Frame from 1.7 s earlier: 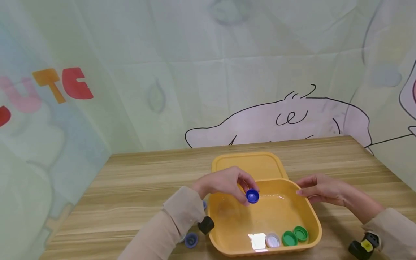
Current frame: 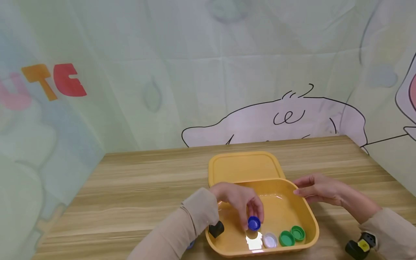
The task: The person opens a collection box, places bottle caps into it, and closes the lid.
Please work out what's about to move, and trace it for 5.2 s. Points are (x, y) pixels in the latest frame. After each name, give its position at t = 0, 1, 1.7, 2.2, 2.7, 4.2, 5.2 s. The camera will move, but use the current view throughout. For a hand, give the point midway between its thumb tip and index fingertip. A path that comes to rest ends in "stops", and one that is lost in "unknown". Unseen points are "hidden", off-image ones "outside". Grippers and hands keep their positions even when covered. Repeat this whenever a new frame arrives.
dark blue bottle cap: (254, 223) (252, 241) stops
left hand: (245, 224) (244, 235) (245, 235) (247, 229) (244, 221) (198, 201) (188, 198)

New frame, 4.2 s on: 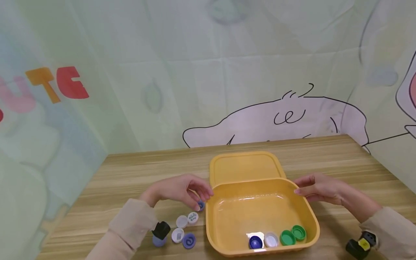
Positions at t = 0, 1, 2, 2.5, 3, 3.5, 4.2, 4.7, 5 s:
lavender bottle cap with inner ring: (201, 205) (201, 205) (200, 205) (200, 205) (201, 204) (199, 200) (197, 195) (198, 193) (198, 191)
left hand: (198, 201) (189, 198) (193, 205) (194, 205) (194, 205) (193, 202) (191, 197) (192, 193) (192, 192)

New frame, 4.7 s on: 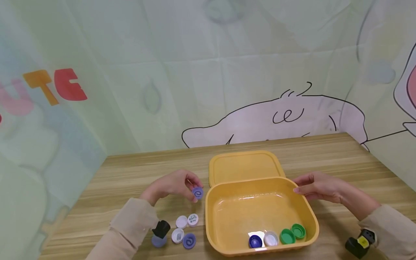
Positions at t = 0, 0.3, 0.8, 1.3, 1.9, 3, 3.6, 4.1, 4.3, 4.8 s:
lavender bottle cap with inner ring: (198, 193) (198, 191) (202, 188) (208, 187) (216, 187) (230, 190) (240, 194) (249, 197) (253, 199) (262, 206)
left hand: (191, 194) (192, 192) (195, 189) (201, 189) (209, 188) (224, 191) (234, 194) (242, 198) (245, 200) (255, 206)

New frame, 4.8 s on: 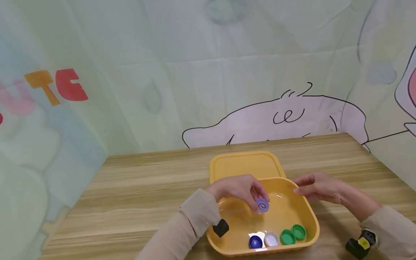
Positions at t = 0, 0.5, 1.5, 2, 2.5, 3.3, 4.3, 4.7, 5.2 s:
lavender bottle cap with inner ring: (263, 206) (270, 212) (280, 215) (285, 215) (289, 217) (290, 220) stops
left hand: (255, 206) (263, 212) (273, 216) (277, 215) (280, 215) (281, 213) (266, 203) (255, 201) (246, 199)

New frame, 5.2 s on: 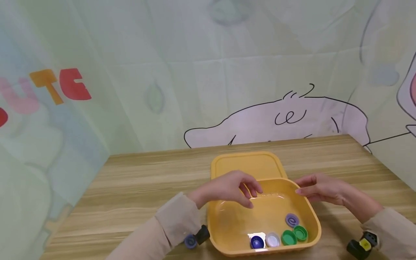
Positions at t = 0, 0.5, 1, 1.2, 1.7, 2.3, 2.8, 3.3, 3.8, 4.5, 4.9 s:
plain lavender bottle cap: (161, 238) (161, 238) (161, 238) (161, 238) (161, 238) (161, 238) (161, 238) (160, 238) (161, 238) (165, 231) (170, 223)
left hand: (248, 199) (230, 198) (215, 201) (207, 202) (188, 207) (169, 216) (158, 223) (157, 236) (158, 237) (162, 230) (167, 223)

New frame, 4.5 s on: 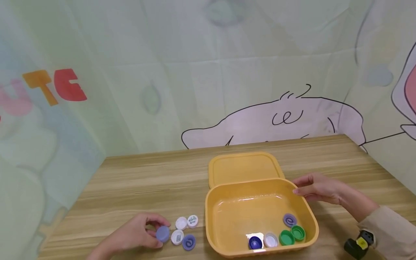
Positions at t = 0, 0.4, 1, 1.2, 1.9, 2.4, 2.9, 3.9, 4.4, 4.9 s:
plain lavender bottle cap: (162, 233) (168, 225) (176, 215) (179, 213) (188, 205) (195, 203) (205, 197) (223, 194) (229, 194) (236, 193)
left hand: (159, 233) (164, 225) (173, 214) (175, 212) (184, 204) (190, 203) (200, 199) (217, 195) (223, 194) (230, 194)

